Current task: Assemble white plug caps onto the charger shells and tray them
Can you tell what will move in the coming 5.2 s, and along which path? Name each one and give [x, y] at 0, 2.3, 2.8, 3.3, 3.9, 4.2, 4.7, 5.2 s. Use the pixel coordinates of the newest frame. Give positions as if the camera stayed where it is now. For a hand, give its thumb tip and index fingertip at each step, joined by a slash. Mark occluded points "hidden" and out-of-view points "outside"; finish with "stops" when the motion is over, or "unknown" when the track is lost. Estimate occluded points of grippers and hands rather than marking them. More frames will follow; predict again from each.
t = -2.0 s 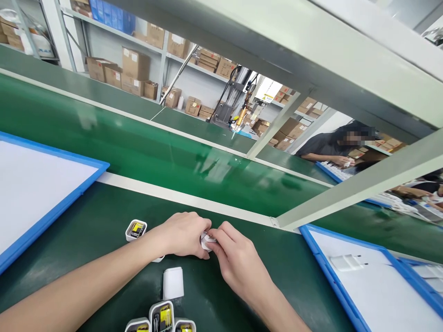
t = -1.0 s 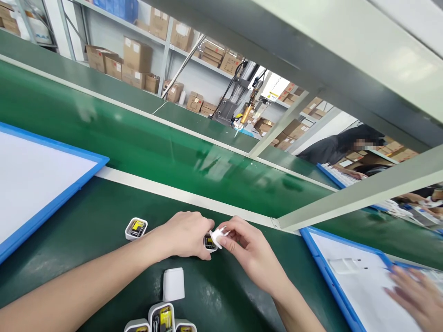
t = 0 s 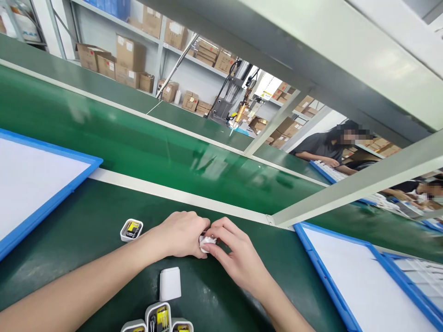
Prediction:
white charger shell with circuit board: [204, 243] hidden hidden hidden hidden hidden hidden [403, 299]
white two-pin plug cap: [208, 243] hidden hidden hidden hidden hidden hidden [419, 300]
white charger shell with circuit board: [155, 247] [155, 247] [155, 247] [155, 247] [155, 247] [155, 247] [202, 250] [215, 245]
white two-pin plug cap: hidden hidden hidden hidden hidden [214, 267] [224, 247] [226, 234]
left hand: [205, 253]/[203, 238] [122, 173]/[117, 163] outside unknown

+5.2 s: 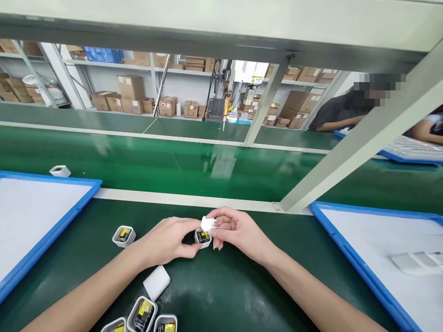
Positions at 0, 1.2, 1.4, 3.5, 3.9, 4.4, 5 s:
white charger shell with circuit board: [202, 238] [209, 241] [210, 241] hidden hidden [420, 277] [420, 277]
white two-pin plug cap: [208, 224] [226, 242] [226, 242] hidden hidden outside outside
white charger shell with circuit board: [60, 171] [60, 171] [60, 171] [60, 171] [60, 171] [171, 180] [170, 216]
white two-pin plug cap: hidden hidden hidden [172, 210] [195, 208] [202, 201] [187, 213]
left hand: [199, 244]/[207, 239] [202, 244]/[202, 238] [202, 243]/[203, 237] [171, 172]/[182, 191] [180, 179]/[188, 183] [179, 186]/[187, 181] [190, 238]/[189, 221]
right hand: [207, 228]/[207, 221] [206, 230]/[210, 236] [207, 231]/[209, 236] [345, 216]/[356, 214] [184, 205]/[189, 203] [206, 198]/[202, 194] [187, 213]/[192, 208]

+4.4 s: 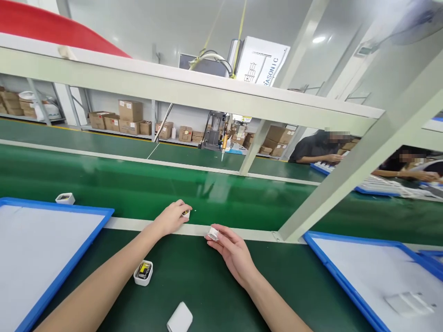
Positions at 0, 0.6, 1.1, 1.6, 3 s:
white charger shell with circuit board: [186, 214] [194, 253] [197, 255] [198, 256] [201, 261]
white two-pin plug cap: [213, 234] [202, 247] [201, 246] [210, 247] [206, 258]
left hand: [187, 217]/[193, 212] [203, 273]/[200, 255] [200, 270]/[196, 259] [195, 269]/[196, 260] [204, 272]/[194, 267]
right hand: [219, 232]/[212, 227] [202, 248]/[205, 241] [203, 244]/[202, 240] [209, 242]/[213, 240] [206, 256]/[211, 267]

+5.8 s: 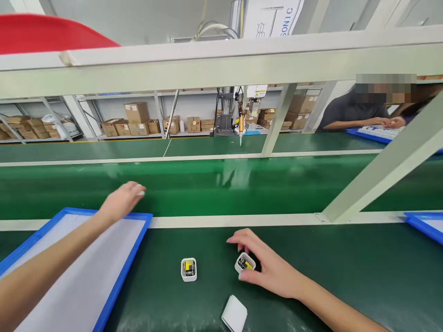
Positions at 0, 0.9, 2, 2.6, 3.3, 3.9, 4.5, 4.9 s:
white charger shell with circuit board: [244, 265] [246, 265] [242, 256] [248, 260] [258, 271] [258, 265] [256, 262] [256, 266]
white two-pin plug cap: hidden outside outside [80, 249] [270, 247] [275, 237] [262, 259] [262, 260]
white charger shell with circuit board: [141, 193] [220, 283] [222, 272] stops
white two-pin plug cap: hidden outside outside [74, 292] [247, 280] [234, 292] hidden hidden
left hand: [156, 202]/[159, 197] [215, 289]/[225, 275] outside [96, 245]/[91, 241] [264, 257]/[247, 236] [264, 274]/[251, 267] [255, 268]/[250, 266] [253, 269]/[251, 269]
right hand: [237, 267]/[229, 246] [239, 273]/[231, 255] [234, 263]/[226, 242] [241, 270]/[232, 250] [257, 244]/[254, 238] [270, 235]/[264, 230] [259, 259]/[264, 261] [260, 259]/[263, 267]

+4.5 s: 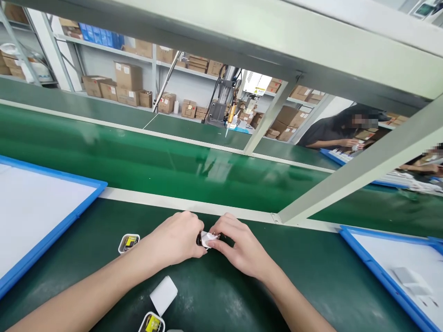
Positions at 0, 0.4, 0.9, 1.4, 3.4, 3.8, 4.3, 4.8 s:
white charger shell with circuit board: [204, 242] [202, 245] [202, 245] [203, 246] hidden [388, 278] stops
white two-pin plug cap: [208, 239] [206, 240] [205, 241] [206, 242] hidden [403, 277] stops
white charger shell with circuit board: [167, 246] [167, 246] [167, 246] [167, 246] [167, 246] [166, 249] [188, 245] [196, 250]
white two-pin plug cap: hidden hidden hidden hidden [198, 240] [208, 250] [208, 240] [197, 248]
left hand: [202, 247]/[198, 244] [200, 247]/[198, 248] [200, 247]/[197, 248] [201, 249]/[198, 247] [199, 225]/[195, 222] [167, 262]/[178, 229] [196, 259]/[187, 248] [200, 260]/[192, 248]
right hand: [208, 238]/[212, 241] [208, 239]/[209, 247] [215, 239]/[212, 251] [211, 240]/[213, 254] [235, 238]/[228, 211] [203, 242]/[206, 240] [214, 224]/[210, 223] [199, 242]/[200, 243]

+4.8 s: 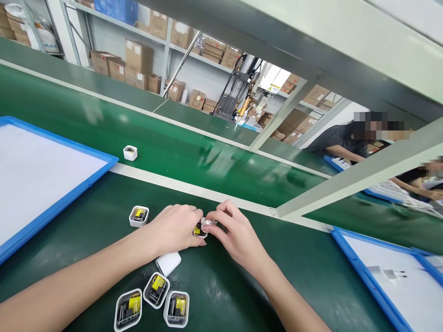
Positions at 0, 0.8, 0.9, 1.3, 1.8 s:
white two-pin plug cap: [207, 224] [214, 220] [216, 213] [209, 227] [207, 226]
right hand: [206, 221]/[206, 223] [213, 216]/[213, 217] [215, 213]/[216, 216] [207, 226]/[207, 230] [208, 226]/[211, 235]

